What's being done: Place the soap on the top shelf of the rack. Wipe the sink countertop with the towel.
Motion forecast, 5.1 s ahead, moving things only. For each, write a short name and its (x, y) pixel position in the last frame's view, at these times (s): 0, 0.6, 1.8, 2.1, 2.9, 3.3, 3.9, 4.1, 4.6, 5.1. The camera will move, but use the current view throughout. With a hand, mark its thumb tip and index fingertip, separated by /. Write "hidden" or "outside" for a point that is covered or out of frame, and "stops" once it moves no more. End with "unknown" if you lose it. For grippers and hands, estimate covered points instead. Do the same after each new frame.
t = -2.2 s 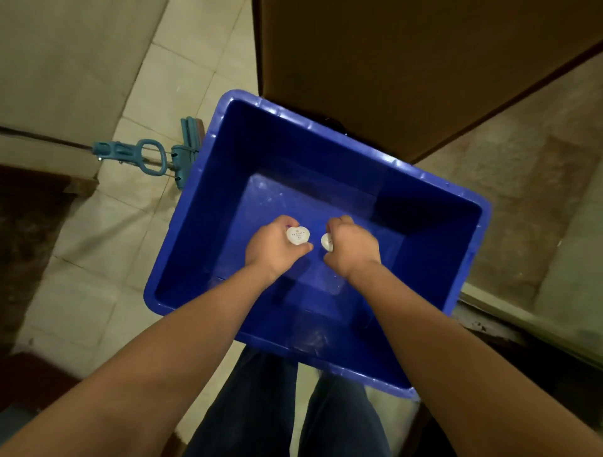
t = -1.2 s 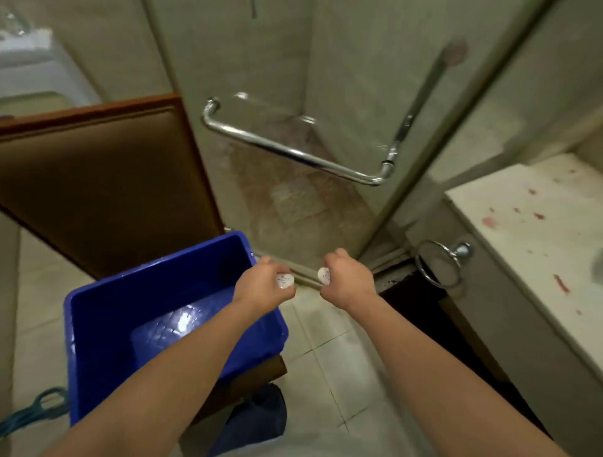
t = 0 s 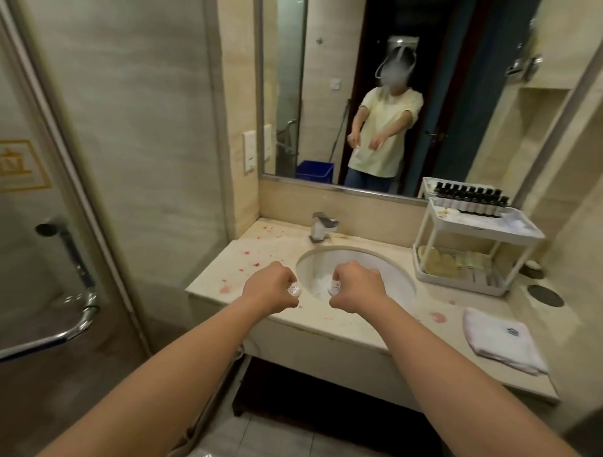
small round wrapped soap: (294, 290) (380, 241) (466, 201) (478, 202) (472, 212) stops
small round wrapped soap: (334, 287) (410, 240) (488, 208) (491, 206) (479, 212) (480, 212) (484, 216) stops
white towel with flower logo: (503, 340) (503, 340) (503, 340) (503, 340) (503, 340) (503, 340) (503, 340) (503, 340) (503, 340) (490, 335)
left hand: (293, 297)/(295, 282) (377, 247)/(377, 241) (468, 209)/(465, 203) (473, 208)/(466, 202) (470, 213)/(467, 210) (472, 211)/(466, 209) (486, 212)/(485, 203) (488, 224)/(488, 213) (485, 277)/(488, 266) (485, 317)/(487, 303)
right hand: (339, 294)/(337, 284) (408, 248)/(410, 237) (489, 213)/(487, 208) (494, 211)/(493, 209) (485, 214)/(482, 212) (484, 215)/(482, 211) (496, 220)/(497, 214) (499, 231)/(501, 225) (496, 289)/(502, 279) (498, 326)/(505, 314)

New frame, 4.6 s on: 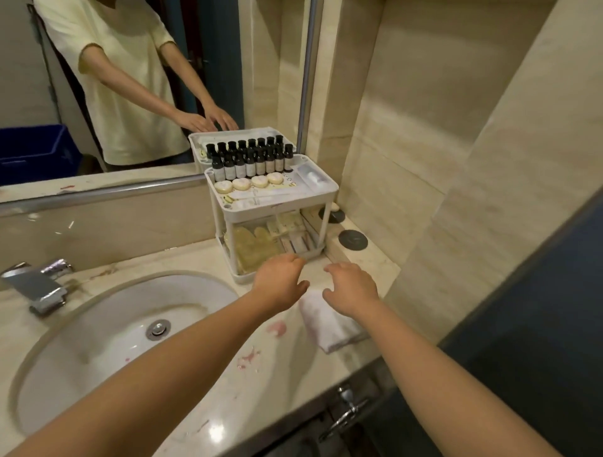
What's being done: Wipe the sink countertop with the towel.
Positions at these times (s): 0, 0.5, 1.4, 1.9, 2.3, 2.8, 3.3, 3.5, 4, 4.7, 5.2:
white towel with flower logo: (330, 322) (333, 312) (325, 308) (302, 297) (296, 293) (292, 308) (283, 345) (274, 363) (225, 407) outside outside
left hand: (310, 278)/(306, 256) (324, 312)/(319, 289) (326, 310)/(316, 289) (297, 295)/(288, 278) (289, 298)/(278, 279) (282, 324)/(271, 303) (270, 370)/(257, 342) (260, 392)/(247, 361) (204, 449)/(187, 413) outside outside
right hand: (325, 286)/(325, 264) (338, 315)/(337, 291) (330, 308)/(323, 286) (304, 297)/(296, 276) (292, 300)/(286, 278) (286, 327)/(278, 302) (275, 370)/(266, 339) (267, 393)/(256, 357) (213, 450)/(200, 404) outside outside

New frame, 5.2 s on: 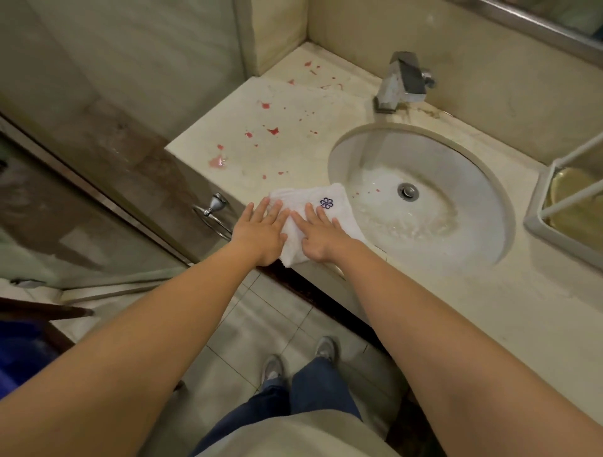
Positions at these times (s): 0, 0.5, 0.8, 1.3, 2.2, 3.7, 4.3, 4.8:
white towel with flower logo: (311, 221) (308, 214) (308, 212) (299, 194) (293, 155) (338, 93) (340, 80) (318, 74)
left hand: (286, 231)/(284, 205) (298, 227)/(284, 194) (305, 219)/(285, 192) (296, 199)/(277, 173) (286, 159)/(289, 132) (331, 93)/(335, 72) (335, 79)/(337, 60) (312, 77)/(312, 57)
right hand: (309, 240)/(295, 208) (319, 229)/(304, 203) (319, 226)/(306, 200) (309, 208)/(296, 181) (287, 172)/(299, 147) (328, 106)/(342, 84) (331, 87)/(343, 70) (313, 81)/(320, 65)

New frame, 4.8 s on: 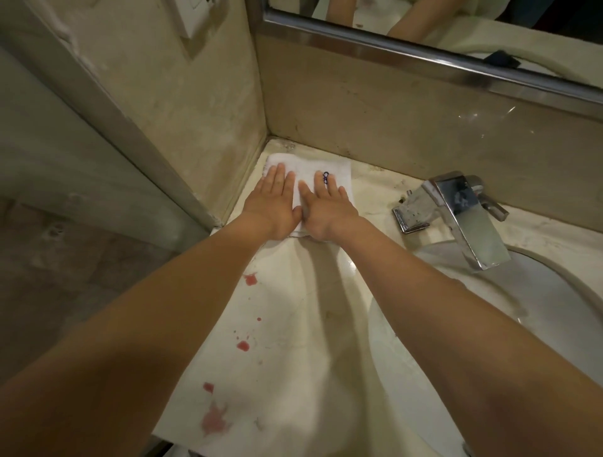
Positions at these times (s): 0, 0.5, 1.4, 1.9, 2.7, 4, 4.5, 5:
white towel with flower logo: (305, 194) (289, 217) (255, 290) (225, 344) (235, 422) outside outside outside
left hand: (299, 203)/(288, 168) (281, 228)/(271, 191) (239, 305)/(234, 263) (211, 365)/(202, 317) (226, 445)/(210, 389) outside outside outside
right hand: (304, 210)/(304, 178) (288, 245)/(287, 204) (246, 322)/(250, 278) (219, 388)/(221, 332) outside/(235, 405) outside outside outside

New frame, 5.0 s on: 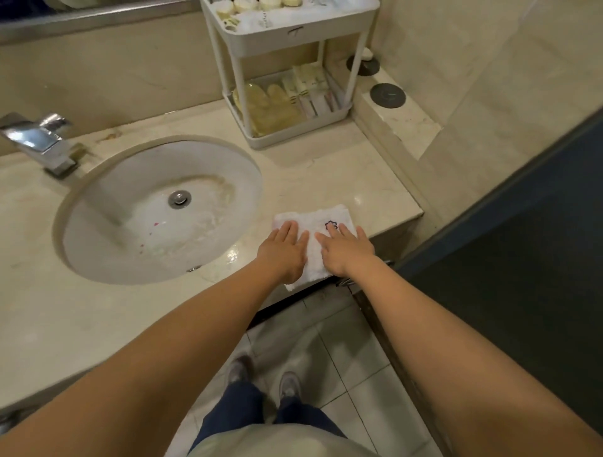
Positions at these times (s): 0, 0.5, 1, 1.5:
white towel with flower logo: (314, 244) (323, 231) (335, 204) (347, 178)
left hand: (304, 251)/(303, 225) (304, 236)/(320, 210) (322, 213)/(330, 185) (341, 191)/(339, 163)
right hand: (327, 245)/(317, 228) (325, 238)/(332, 217) (337, 216)/(343, 189) (356, 195)/(350, 163)

